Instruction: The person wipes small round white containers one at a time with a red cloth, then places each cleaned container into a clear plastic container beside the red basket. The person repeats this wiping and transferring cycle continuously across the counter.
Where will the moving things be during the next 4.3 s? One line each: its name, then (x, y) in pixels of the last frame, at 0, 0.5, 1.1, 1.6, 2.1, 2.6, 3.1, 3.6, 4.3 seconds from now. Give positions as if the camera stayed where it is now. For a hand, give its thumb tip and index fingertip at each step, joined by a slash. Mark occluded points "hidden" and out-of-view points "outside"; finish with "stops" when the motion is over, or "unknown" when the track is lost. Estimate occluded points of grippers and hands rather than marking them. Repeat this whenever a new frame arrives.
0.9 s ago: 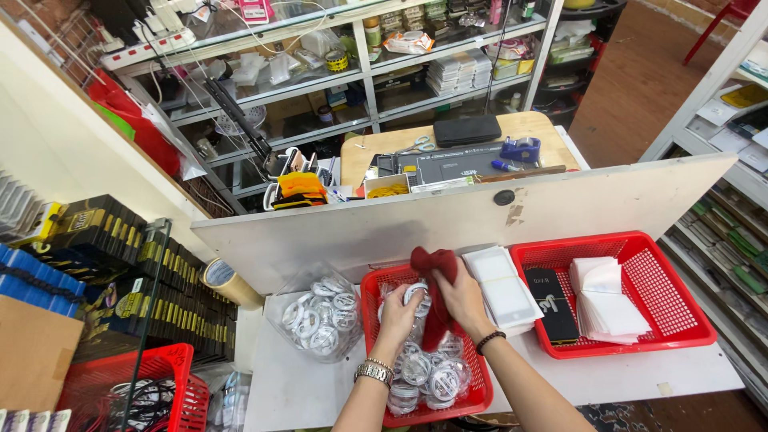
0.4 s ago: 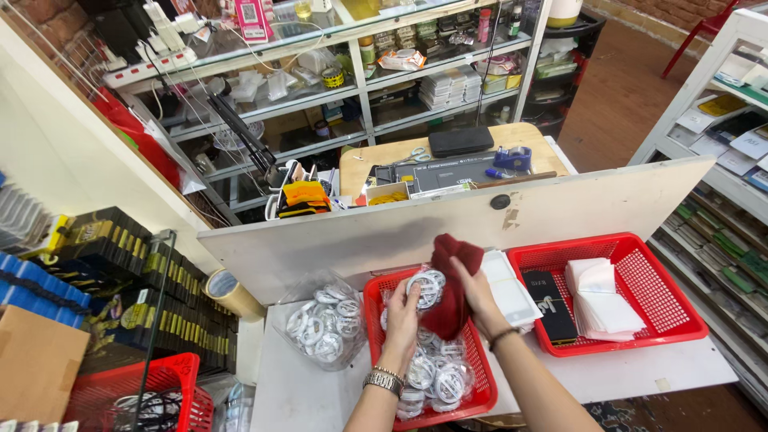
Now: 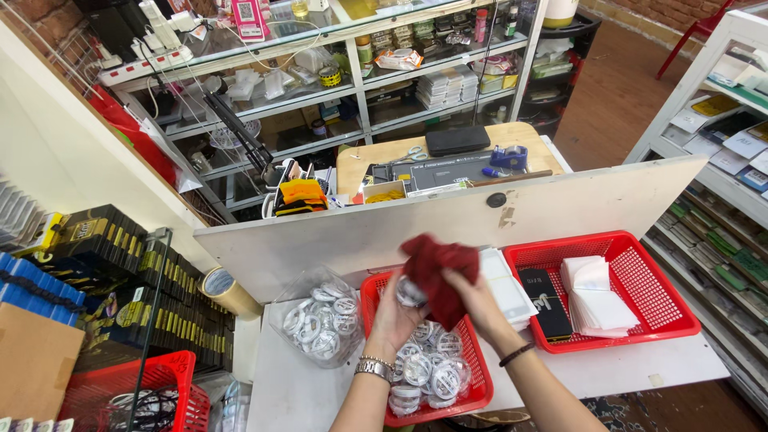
red cloth: (442, 274) (472, 271) (476, 253) (502, 282) stops
small round white containers: (410, 292) (418, 286) (449, 306) (426, 314) (336, 287) hidden hidden hidden hidden
left hand: (397, 273)/(417, 269) (414, 289)/(411, 266) (453, 314)/(439, 269) (418, 315)/(394, 270) (303, 288)/(286, 266) (343, 335)/(347, 309) (356, 280)/(350, 272) (413, 320)/(407, 309) (416, 305)/(420, 300)
right hand: (446, 271)/(440, 261) (483, 259)/(471, 253) (469, 272)/(478, 259) (418, 264)/(417, 260) (338, 282)/(342, 272) (349, 300)/(347, 298) (423, 259)/(425, 256) (431, 321)/(430, 306) (427, 288)/(424, 283)

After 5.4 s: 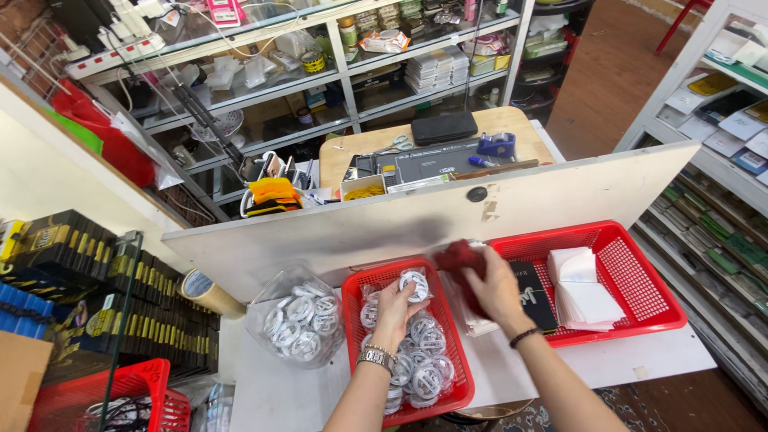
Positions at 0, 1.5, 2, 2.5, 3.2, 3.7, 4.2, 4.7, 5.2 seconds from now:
red cloth: (462, 264) (464, 257) (459, 242) (425, 271) (475, 272) (475, 272) (475, 272) (475, 272) (460, 265)
small round white containers: (414, 286) (420, 298) (436, 291) (418, 296) (367, 278) (304, 283) hidden hidden hidden
left hand: (414, 283)/(420, 279) (410, 291)/(420, 285) (424, 285)/(436, 278) (418, 282)/(422, 270) (350, 286)/(347, 266) (291, 283)/(307, 269) (324, 292)/(342, 290) (335, 275)/(335, 267) (434, 331)/(421, 312)
right hand: (463, 270)/(471, 252) (467, 282)/(471, 248) (455, 248)/(468, 245) (436, 266)/(451, 245) (385, 265)/(381, 258) (307, 281)/(311, 262) (342, 312)/(341, 300) (369, 258)/(377, 255) (484, 291)/(482, 265)

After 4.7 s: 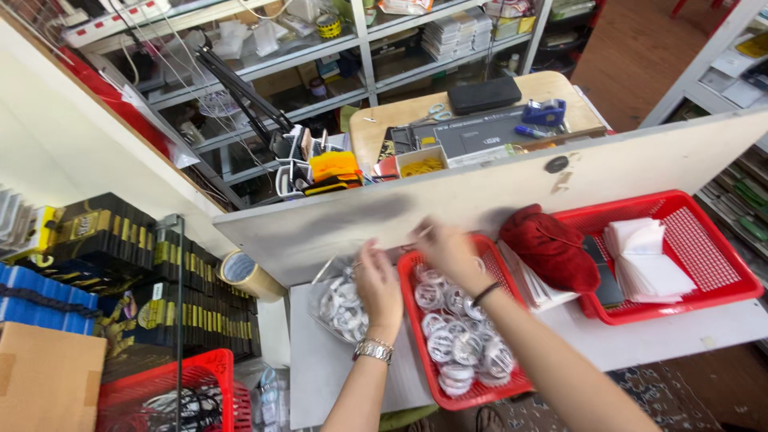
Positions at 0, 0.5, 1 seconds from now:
red cloth: (548, 247) (513, 240) (511, 240)
left hand: (381, 254)/(378, 245) (472, 307)/(458, 289) (488, 366)/(482, 338)
right hand: (414, 236)/(420, 231) (529, 265)/(527, 240) (522, 264)/(519, 238)

